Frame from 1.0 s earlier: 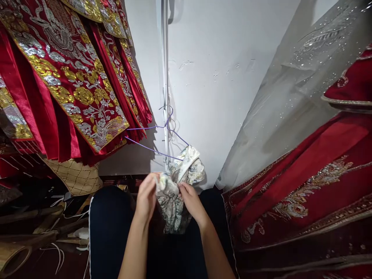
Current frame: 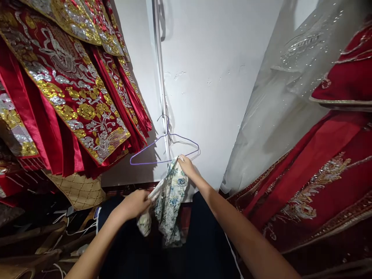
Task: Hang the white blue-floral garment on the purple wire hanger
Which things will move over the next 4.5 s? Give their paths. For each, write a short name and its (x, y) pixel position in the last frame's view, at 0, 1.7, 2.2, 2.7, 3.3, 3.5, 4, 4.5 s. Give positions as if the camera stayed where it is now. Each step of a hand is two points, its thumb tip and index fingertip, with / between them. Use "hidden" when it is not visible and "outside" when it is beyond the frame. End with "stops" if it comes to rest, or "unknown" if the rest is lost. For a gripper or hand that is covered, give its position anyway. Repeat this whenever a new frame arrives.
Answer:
white blue-floral garment: (171, 200) (180, 179) (179, 178) (176, 198) (160, 211) (164, 192) (177, 180) (168, 178)
purple wire hanger: (166, 145) (166, 145) (166, 145) (164, 141) (152, 174) (147, 149) (164, 145) (164, 145)
left hand: (151, 198)/(148, 204) (143, 145)/(142, 148) (137, 148)/(138, 149) (155, 152)/(165, 150) (140, 167)/(140, 171) (134, 156)/(132, 151) (174, 193)/(171, 197) (175, 203)/(179, 203)

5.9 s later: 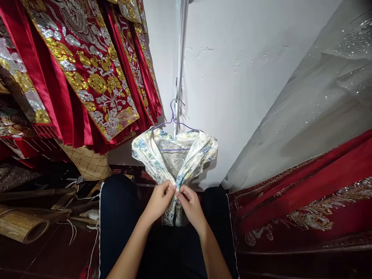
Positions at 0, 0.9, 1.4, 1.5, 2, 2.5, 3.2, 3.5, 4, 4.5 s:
white blue-floral garment: (175, 167) (174, 167) (176, 166) (174, 164) (175, 165) (176, 169) (185, 162) (185, 165) (166, 192) (173, 208)
left hand: (177, 186)/(173, 195) (177, 188)/(175, 197) (173, 184)/(173, 191) (167, 172)/(166, 178) (162, 135)/(161, 138) (170, 146)/(168, 152) (164, 141)/(161, 132) (154, 136)/(154, 139) (150, 162)/(154, 163) (167, 171)/(179, 167)
right hand: (177, 192)/(182, 198) (175, 195)/(176, 201) (174, 196)/(175, 201) (172, 197)/(173, 203) (172, 211)/(175, 215) (174, 144)/(170, 146) (251, 140)/(246, 149) (252, 156)/(247, 168) (183, 166)/(179, 171) (180, 185)/(174, 184)

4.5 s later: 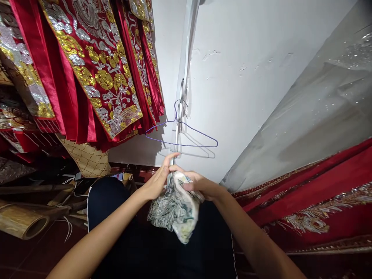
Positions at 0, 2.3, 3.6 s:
white blue-floral garment: (176, 208) (180, 166) (176, 165)
purple wire hanger: (178, 131) (181, 120) (196, 116)
left hand: (173, 171)/(183, 167) (141, 141)/(145, 142) (135, 123)/(147, 126)

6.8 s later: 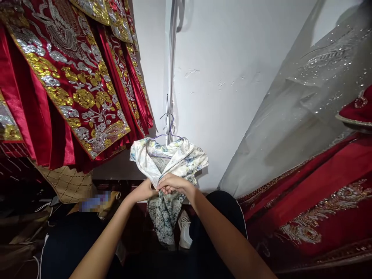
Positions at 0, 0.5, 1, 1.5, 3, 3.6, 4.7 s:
white blue-floral garment: (167, 177) (166, 180) (159, 179) (164, 176) (176, 177) (166, 182) (160, 197)
left hand: (161, 192)/(163, 184) (168, 198)/(167, 201) (171, 192)/(165, 196) (157, 138)/(157, 141) (166, 166)/(165, 169) (168, 162)/(170, 154) (138, 184)/(132, 187)
right hand: (156, 190)/(159, 191) (176, 161)/(175, 164) (175, 145)/(174, 147) (168, 152)/(171, 155) (169, 183)/(168, 189) (163, 157)/(160, 165) (171, 166)/(167, 159)

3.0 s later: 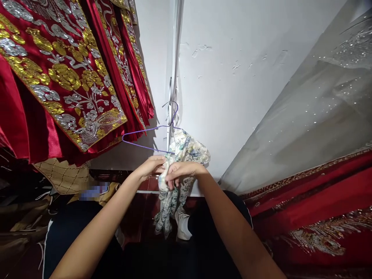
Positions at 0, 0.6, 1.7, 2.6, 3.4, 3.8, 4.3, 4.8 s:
white blue-floral garment: (177, 174) (166, 180) (160, 194) (159, 190) (152, 192) (166, 180) (168, 174) (171, 178)
left hand: (167, 162)/(166, 165) (169, 159)/(171, 150) (136, 180)/(129, 183) (124, 155)/(126, 152) (141, 144)/(145, 141) (141, 144)/(146, 141) (134, 138)/(134, 135) (137, 143)/(138, 146)
right hand: (169, 182)/(168, 187) (164, 152)/(160, 160) (172, 162)/(168, 154) (174, 157)/(177, 164) (173, 158)/(173, 163) (201, 149)/(214, 133) (206, 155)/(202, 158) (207, 143)/(200, 144)

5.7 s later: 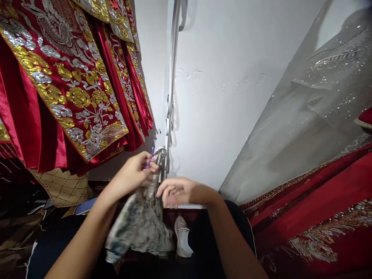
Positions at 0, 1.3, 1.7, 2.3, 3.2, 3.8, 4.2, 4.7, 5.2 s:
white blue-floral garment: (142, 217) (162, 191) (158, 183) (164, 183) (162, 191) (168, 193) (172, 192) (160, 193) (148, 191)
purple wire hanger: (151, 159) (162, 150) (157, 144) (163, 142) (159, 145) (164, 147) (169, 144) (166, 146) (166, 146)
left hand: (155, 170)/(155, 163) (125, 153)/(124, 150) (120, 147)/(117, 146) (125, 147)/(123, 146) (121, 148)/(119, 145) (126, 152)/(124, 150) (133, 153)/(133, 150) (140, 175)/(140, 175) (130, 176)/(122, 180)
right hand: (167, 201)/(161, 195) (201, 146)/(190, 146) (201, 153)/(194, 150) unknown

